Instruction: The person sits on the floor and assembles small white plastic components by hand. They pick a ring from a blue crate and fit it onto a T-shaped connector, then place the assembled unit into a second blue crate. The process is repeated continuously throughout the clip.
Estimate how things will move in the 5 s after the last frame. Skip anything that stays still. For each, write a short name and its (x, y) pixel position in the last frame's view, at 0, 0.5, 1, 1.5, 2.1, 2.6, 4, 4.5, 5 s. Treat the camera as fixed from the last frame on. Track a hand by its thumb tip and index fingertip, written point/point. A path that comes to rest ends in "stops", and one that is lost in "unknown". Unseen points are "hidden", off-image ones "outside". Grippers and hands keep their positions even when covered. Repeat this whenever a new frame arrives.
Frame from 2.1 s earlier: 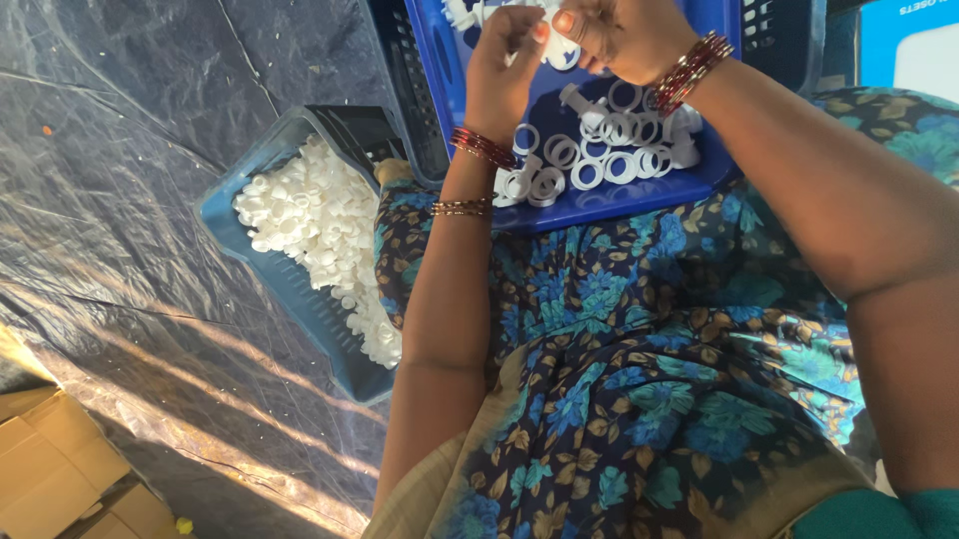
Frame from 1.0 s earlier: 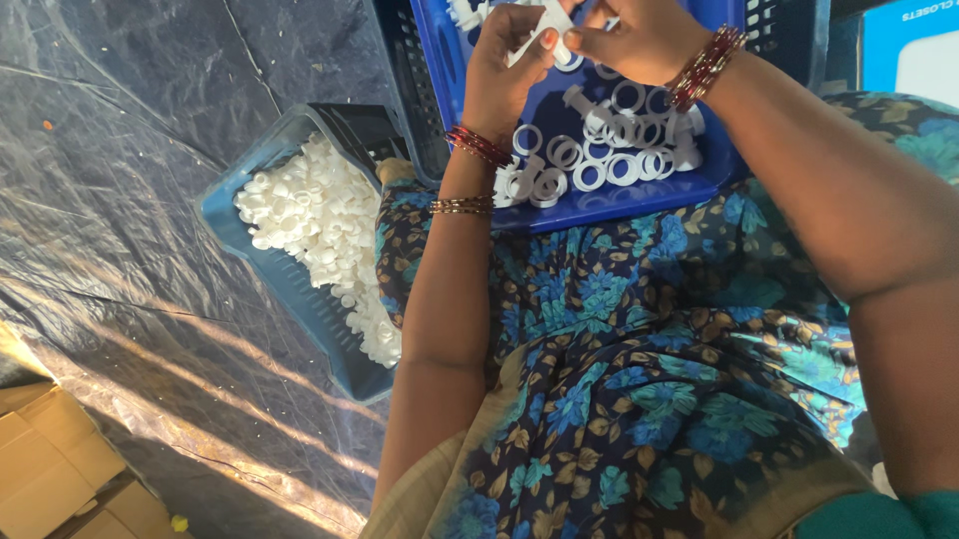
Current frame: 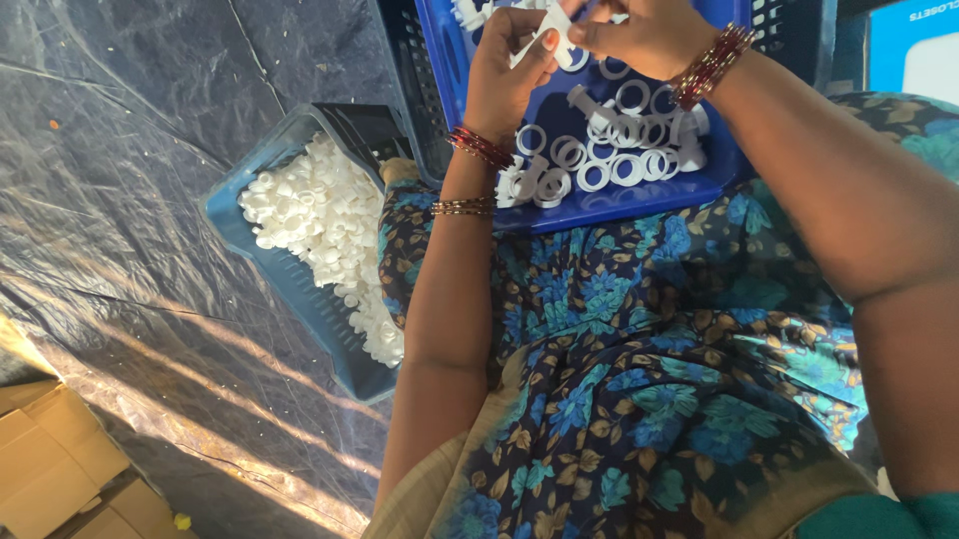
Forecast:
white plastic T-shaped connector: (551, 31) (552, 32) (565, 49) (356, 118) hidden hidden hidden hidden hidden
white plastic T-shaped connector: hidden hidden hidden (627, 19) (576, 54) (573, 7) hidden hidden hidden
white plastic ring: hidden hidden hidden hidden hidden hidden (719, 115) (699, 126) (705, 114)
left hand: (550, 38)/(544, 22) (552, 38)/(547, 26) (571, 63)/(555, 43) (377, 101)/(326, 92) (574, 66)/(560, 11) (612, 5)/outside unknown
right hand: (566, 30)/(566, 19) (563, 31)/(565, 17) (559, 23)/(568, 43) (609, 34)/(627, 25) (580, 26)/(576, 30) (611, 81)/(589, 41) (693, 111)/(695, 110) (673, 127)/(673, 124) (682, 117)/(683, 113)

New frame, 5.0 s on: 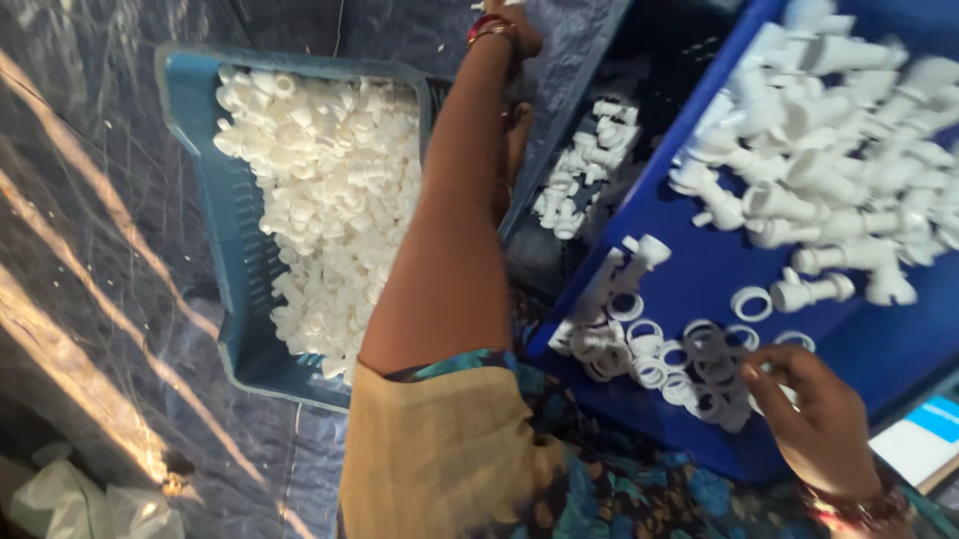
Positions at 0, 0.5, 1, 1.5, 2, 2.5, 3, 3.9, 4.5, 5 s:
white plastic T-shaped connector: (506, 3) (574, 142) hidden hidden hidden hidden hidden hidden hidden hidden
white plastic ring: (770, 392) (772, 331) (774, 270) hidden hidden hidden hidden hidden (758, 299) (744, 302)
left hand: (539, 33)/(532, 6) (572, 145)/(566, 61) (294, 289)/(302, 274) (393, 268)/(373, 257) (438, 276)/(399, 255) (392, 294)/(367, 285) (404, 308)/(394, 303) (398, 310)/(392, 308) (398, 318)/(390, 316) (398, 320)/(391, 319)
right hand: (750, 378)/(749, 367) (717, 299)/(729, 285) (768, 277)/(765, 268) (769, 307)/(771, 294) (759, 300)/(762, 289) (759, 297)/(762, 287) (743, 291)/(750, 280) (741, 282)/(749, 273) (751, 298)/(747, 281) (745, 299)/(738, 282)

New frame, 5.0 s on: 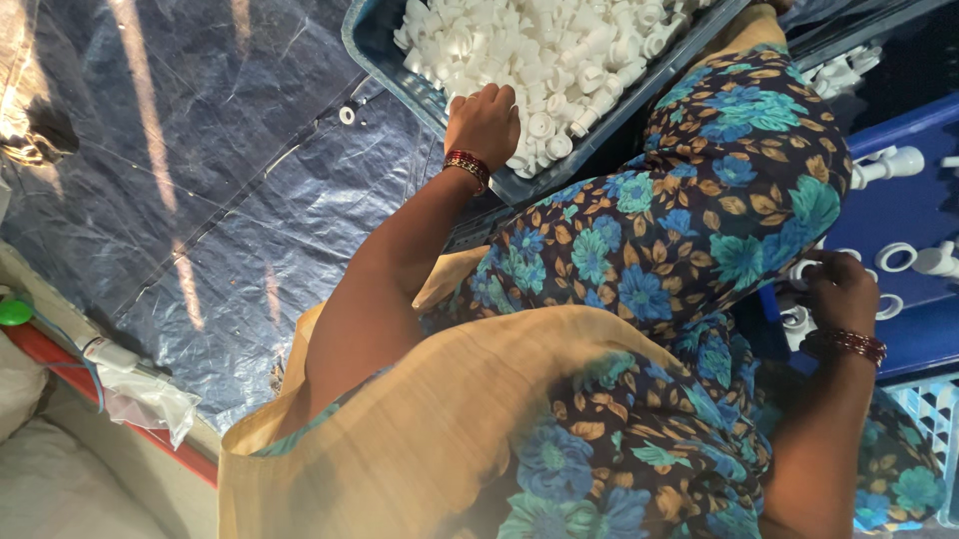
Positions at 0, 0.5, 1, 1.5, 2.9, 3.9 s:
white plastic ring: (805, 274) (810, 281) (803, 269) (815, 251) (940, 268) (932, 245)
left hand: (515, 113)/(509, 107) (624, 34)/(617, 10) outside unknown
right hand: (811, 271)/(810, 257) (816, 277)/(816, 267) (811, 269)/(810, 251) (822, 247)/(834, 234) (948, 256)/outside (930, 250)/(947, 235)

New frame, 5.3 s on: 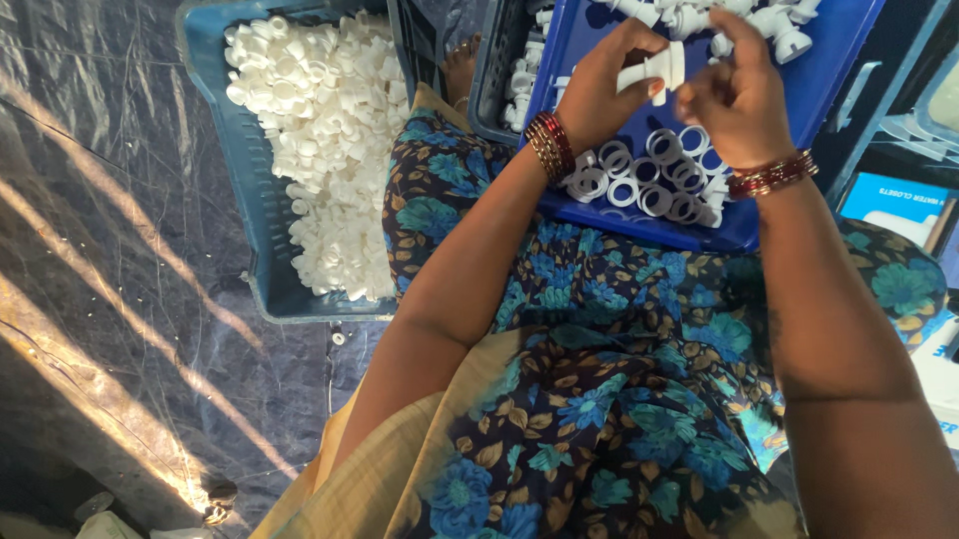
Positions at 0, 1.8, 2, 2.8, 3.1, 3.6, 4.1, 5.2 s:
white plastic T-shaped connector: hidden hidden hidden (604, 44) (623, 37) (655, 52) (642, 60) (652, 62)
white plastic ring: hidden hidden hidden hidden (623, 118) (677, 49) (665, 60) (674, 62)
left hand: (659, 82)/(657, 47) (556, 58)/(545, 65) (583, 57)/(574, 57) (627, 50)/(597, 46) (652, 51)/(625, 5) (678, 60)/(675, 17) (655, 78)/(649, 46) (660, 75)/(659, 41)
right hand: (683, 92)/(709, 22) (593, 179)/(579, 154) (605, 174)/(598, 153) (597, 149)/(617, 121) (609, 120)/(634, 91) (672, 70)/(677, 26) (666, 85)/(669, 38) (673, 84)/(674, 41)

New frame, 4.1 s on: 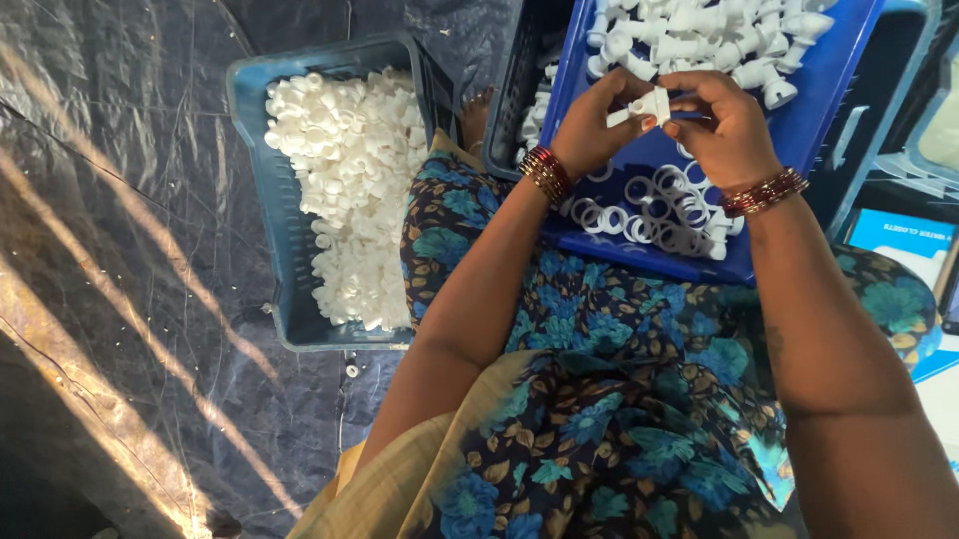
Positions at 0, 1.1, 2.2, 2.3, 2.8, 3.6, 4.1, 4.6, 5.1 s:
right hand: (665, 128)/(665, 87) (671, 128)/(670, 90) (672, 130)/(669, 88) (673, 127)/(667, 87) (676, 129)/(670, 93) (685, 111)/(683, 75) (668, 140)/(688, 73) (669, 132)/(676, 94) (666, 132)/(677, 92)

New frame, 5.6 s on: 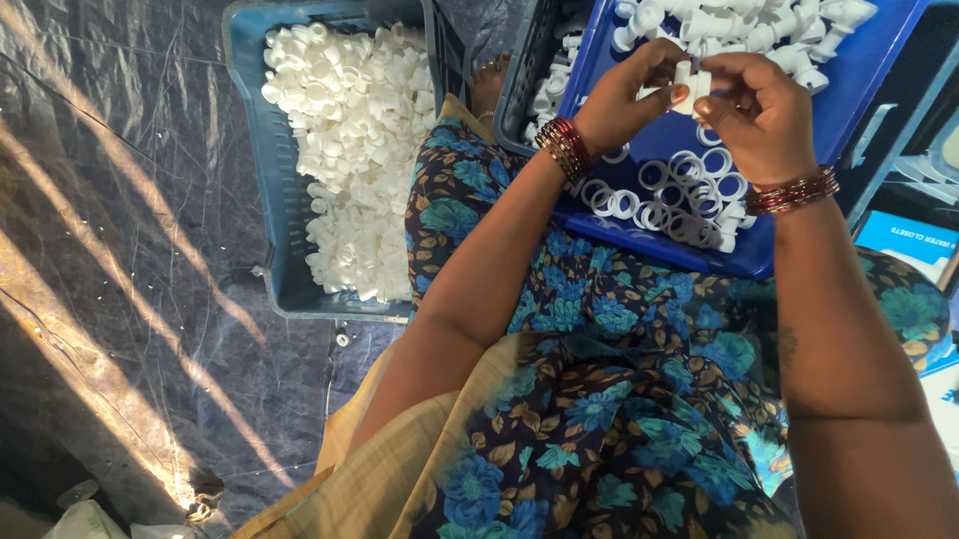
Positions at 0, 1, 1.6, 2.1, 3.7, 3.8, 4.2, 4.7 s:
left hand: (687, 94)/(693, 63) (684, 89)/(682, 59) (693, 77)/(694, 45) (696, 85)/(692, 61) (626, 50)/(621, 42) (567, 40)/(565, 53) (607, 68)/(583, 60) (634, 72)/(615, 50)
right hand: (702, 100)/(708, 73) (709, 97)/(729, 40) (703, 100)/(717, 45) (699, 95)/(705, 61) (678, 102)/(695, 61) (649, 117)/(657, 85) (617, 192)/(603, 179) (612, 187)/(607, 162)

